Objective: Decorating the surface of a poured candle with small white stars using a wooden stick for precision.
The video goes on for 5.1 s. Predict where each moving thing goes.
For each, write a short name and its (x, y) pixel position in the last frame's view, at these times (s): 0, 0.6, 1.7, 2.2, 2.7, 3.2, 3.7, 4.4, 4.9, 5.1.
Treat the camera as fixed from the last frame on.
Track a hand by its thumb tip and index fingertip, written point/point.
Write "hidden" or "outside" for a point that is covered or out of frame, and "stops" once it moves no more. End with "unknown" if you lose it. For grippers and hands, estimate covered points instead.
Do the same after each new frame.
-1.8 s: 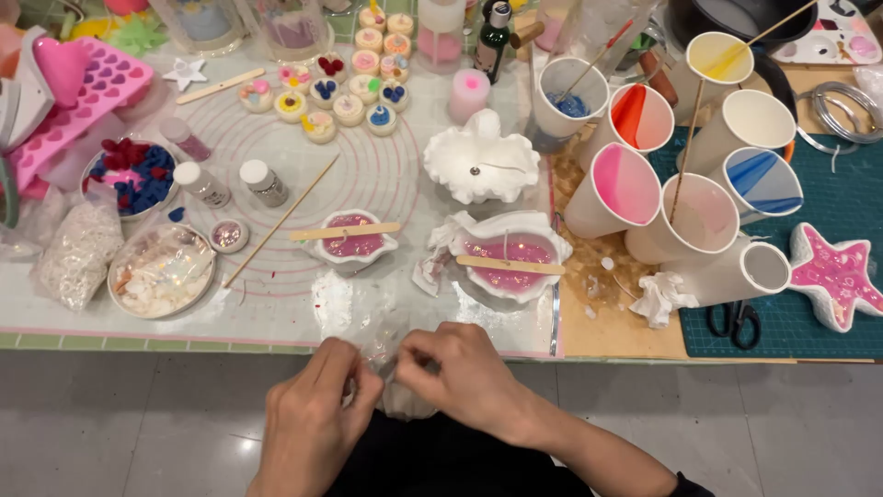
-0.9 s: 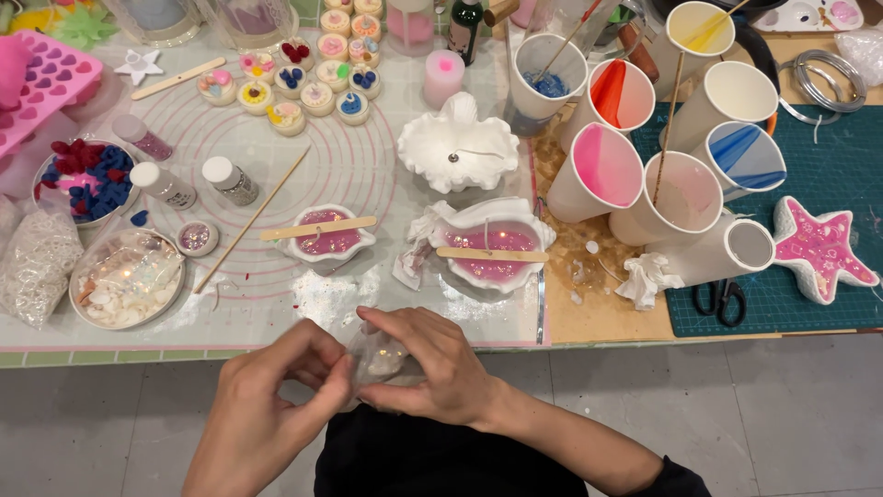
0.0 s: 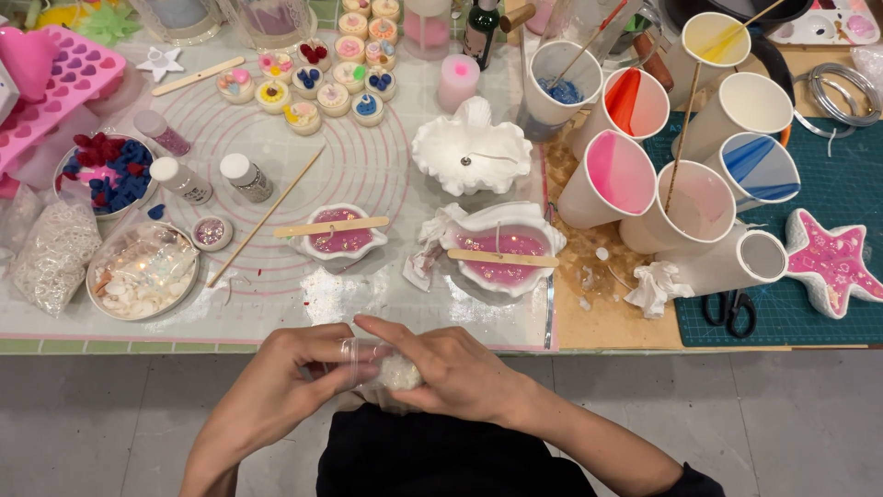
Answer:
small clear zip bag of white stars: (384, 367) (411, 364) (464, 336) stops
left hand: (361, 371)/(381, 356) (400, 373)/(406, 361) (446, 333)/(446, 324) (528, 238)/(516, 230) (515, 239)/(512, 227) (500, 235)/(501, 225) (508, 239)/(505, 229) (511, 235)/(511, 227) (470, 232)/(473, 227) (469, 236)/(480, 233)
right hand: (398, 396)/(365, 315) (421, 389)/(402, 310) (439, 369)/(445, 330) (443, 366)/(444, 325) (443, 367)/(444, 330) stops

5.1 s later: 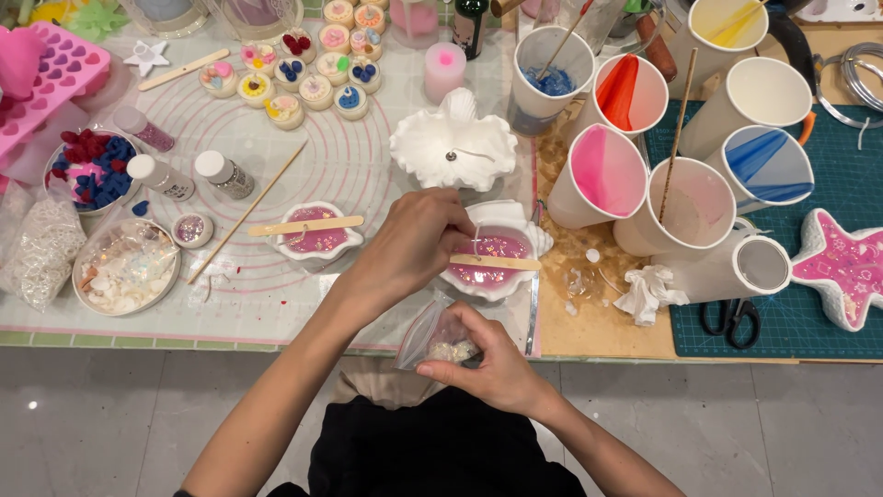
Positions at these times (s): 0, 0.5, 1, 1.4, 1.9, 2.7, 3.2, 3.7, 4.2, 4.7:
left hand: (455, 236)/(466, 233) (462, 222)/(462, 216) (506, 260)/(527, 219) (511, 268)/(531, 219) (507, 266)/(514, 234) (480, 245)/(526, 198) (494, 264)/(536, 219) (472, 267)/(512, 227) (446, 260)/(472, 218) (454, 245)/(477, 200)
right hand: (424, 371)/(432, 338) (423, 372)/(431, 338) (426, 370)/(423, 320) (424, 371)/(422, 323) (425, 372)/(424, 326) (423, 368)/(430, 337) (423, 371)/(422, 328) (423, 372)/(422, 325) (422, 372)/(430, 342) (422, 372)/(432, 342)

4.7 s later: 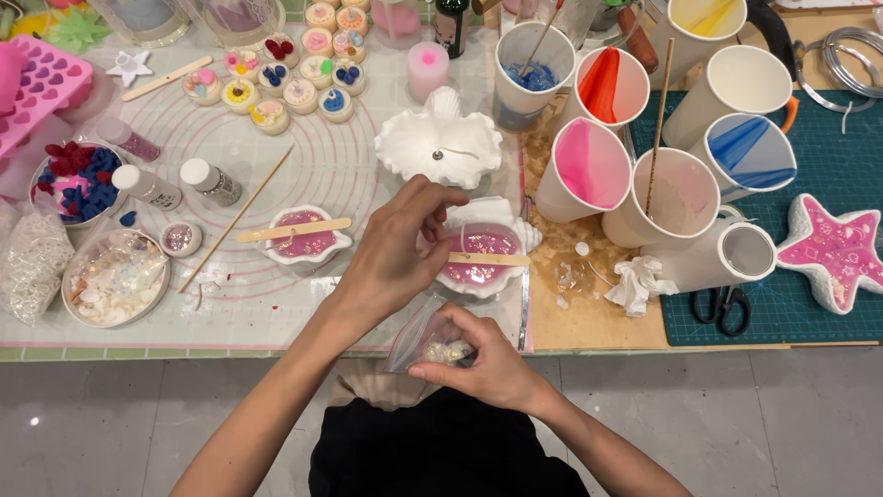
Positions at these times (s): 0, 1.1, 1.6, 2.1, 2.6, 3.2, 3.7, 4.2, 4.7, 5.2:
small clear zip bag of white stars: (433, 342) (435, 342) (436, 341) (435, 342) (435, 338) (420, 343) (364, 362) (349, 352) stops
left hand: (442, 244)/(462, 199) (441, 226)/(442, 176) (448, 240)/(457, 188) (445, 246)/(460, 206) (439, 269)/(444, 253) (364, 347)/(371, 333) (331, 380)/(347, 361) (315, 371)/(326, 350) (312, 365)/(314, 361) (311, 361)/(317, 345)
right hand: (416, 372)/(425, 342) (418, 373)/(425, 341) (419, 372)/(428, 342) (419, 372)/(426, 342) (423, 365)/(426, 334) (405, 388)/(413, 322) (364, 386)/(348, 325) (372, 371)/(365, 354) (372, 369)/(374, 357) (341, 376)/(340, 311)

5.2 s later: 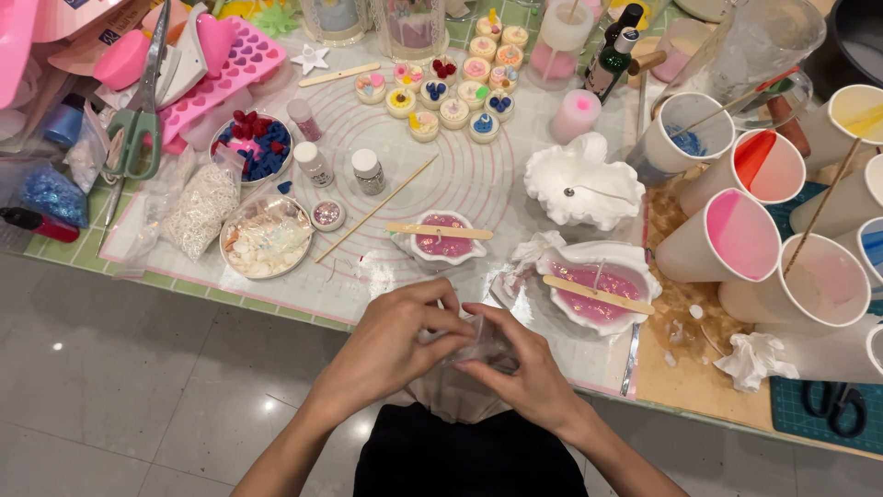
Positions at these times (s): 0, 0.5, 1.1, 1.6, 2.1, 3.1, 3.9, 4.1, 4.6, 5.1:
small clear zip bag of white stars: (486, 345) (486, 342) (487, 342) (489, 341) (488, 341) (488, 339) (489, 342) (489, 343) (491, 341) (505, 335)
left hand: (461, 348)/(468, 335) (430, 262)/(431, 249) (429, 248)/(423, 238) (418, 244)/(423, 233) (434, 216)/(436, 208) (407, 242)/(404, 234) (441, 255)/(449, 246) (440, 257)/(448, 245) (439, 249)/(445, 248) (478, 220)/(476, 218)
right hand: (460, 370)/(470, 309) (465, 365)/(473, 309) (466, 366)/(473, 310) (466, 366)/(474, 310) (467, 366)/(475, 310) (467, 366)/(476, 309) (466, 368)/(473, 311) (467, 369)/(474, 312) (469, 366)/(475, 309) (483, 361)/(487, 303)

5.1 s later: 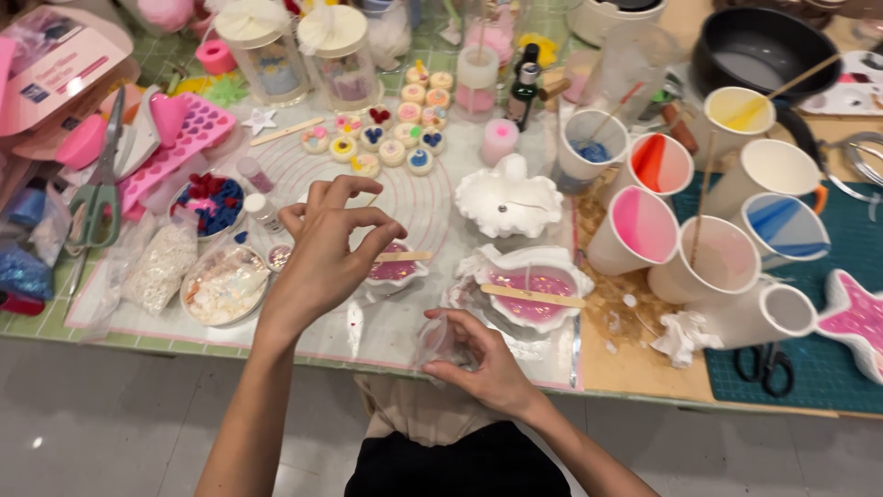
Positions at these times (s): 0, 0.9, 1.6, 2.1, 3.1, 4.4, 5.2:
small clear zip bag of white stars: (446, 345) (531, 338) (591, 321) (578, 345) (561, 355) (555, 384) (589, 350)
left hand: (398, 241)/(398, 240) (388, 246)/(377, 235) (531, 298)/(531, 284) (522, 309)/(523, 301) (524, 305)/(536, 287) (537, 336)/(530, 293) (552, 317)/(551, 303)
right hand: (427, 371)/(427, 318) (488, 361)/(501, 313) (543, 320)/(538, 285) (547, 313)/(537, 299) (559, 310)/(539, 307) (571, 312)/(564, 314) (531, 332)/(586, 269)

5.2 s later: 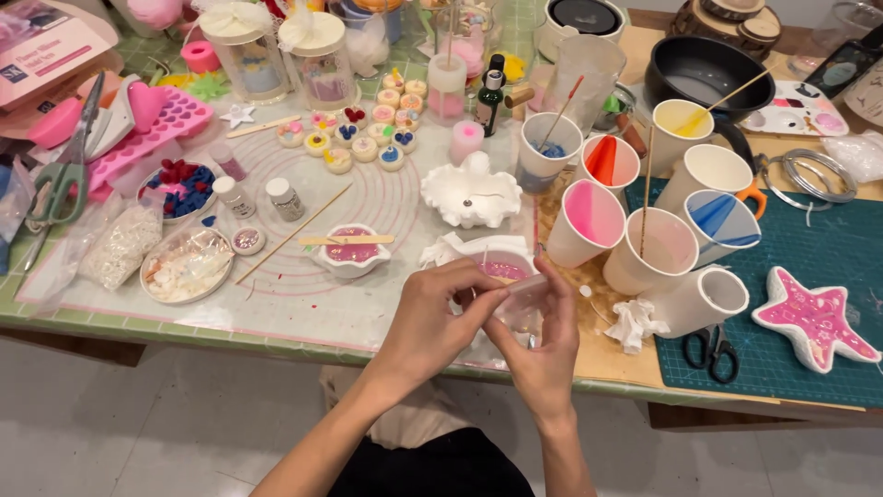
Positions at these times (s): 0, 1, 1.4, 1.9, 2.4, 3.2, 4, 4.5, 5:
small clear zip bag of white stars: (519, 306) (516, 309) (532, 291) (488, 253) (380, 125) (309, 127) (49, 214) hidden hidden
left hand: (501, 298)/(502, 287) (488, 306)/(493, 296) (489, 299)/(483, 289) (458, 242)/(443, 235) (378, 91)/(383, 90) (344, 121)/(350, 113) unknown
right hand: (486, 318)/(537, 260) (479, 317)/(524, 257) (495, 312)/(519, 266) (496, 257)/(495, 247) (461, 130)/(458, 124) (387, 129)/(386, 115) (554, 263)/(542, 252) (577, 282)/(561, 273) (576, 285)/(561, 276)

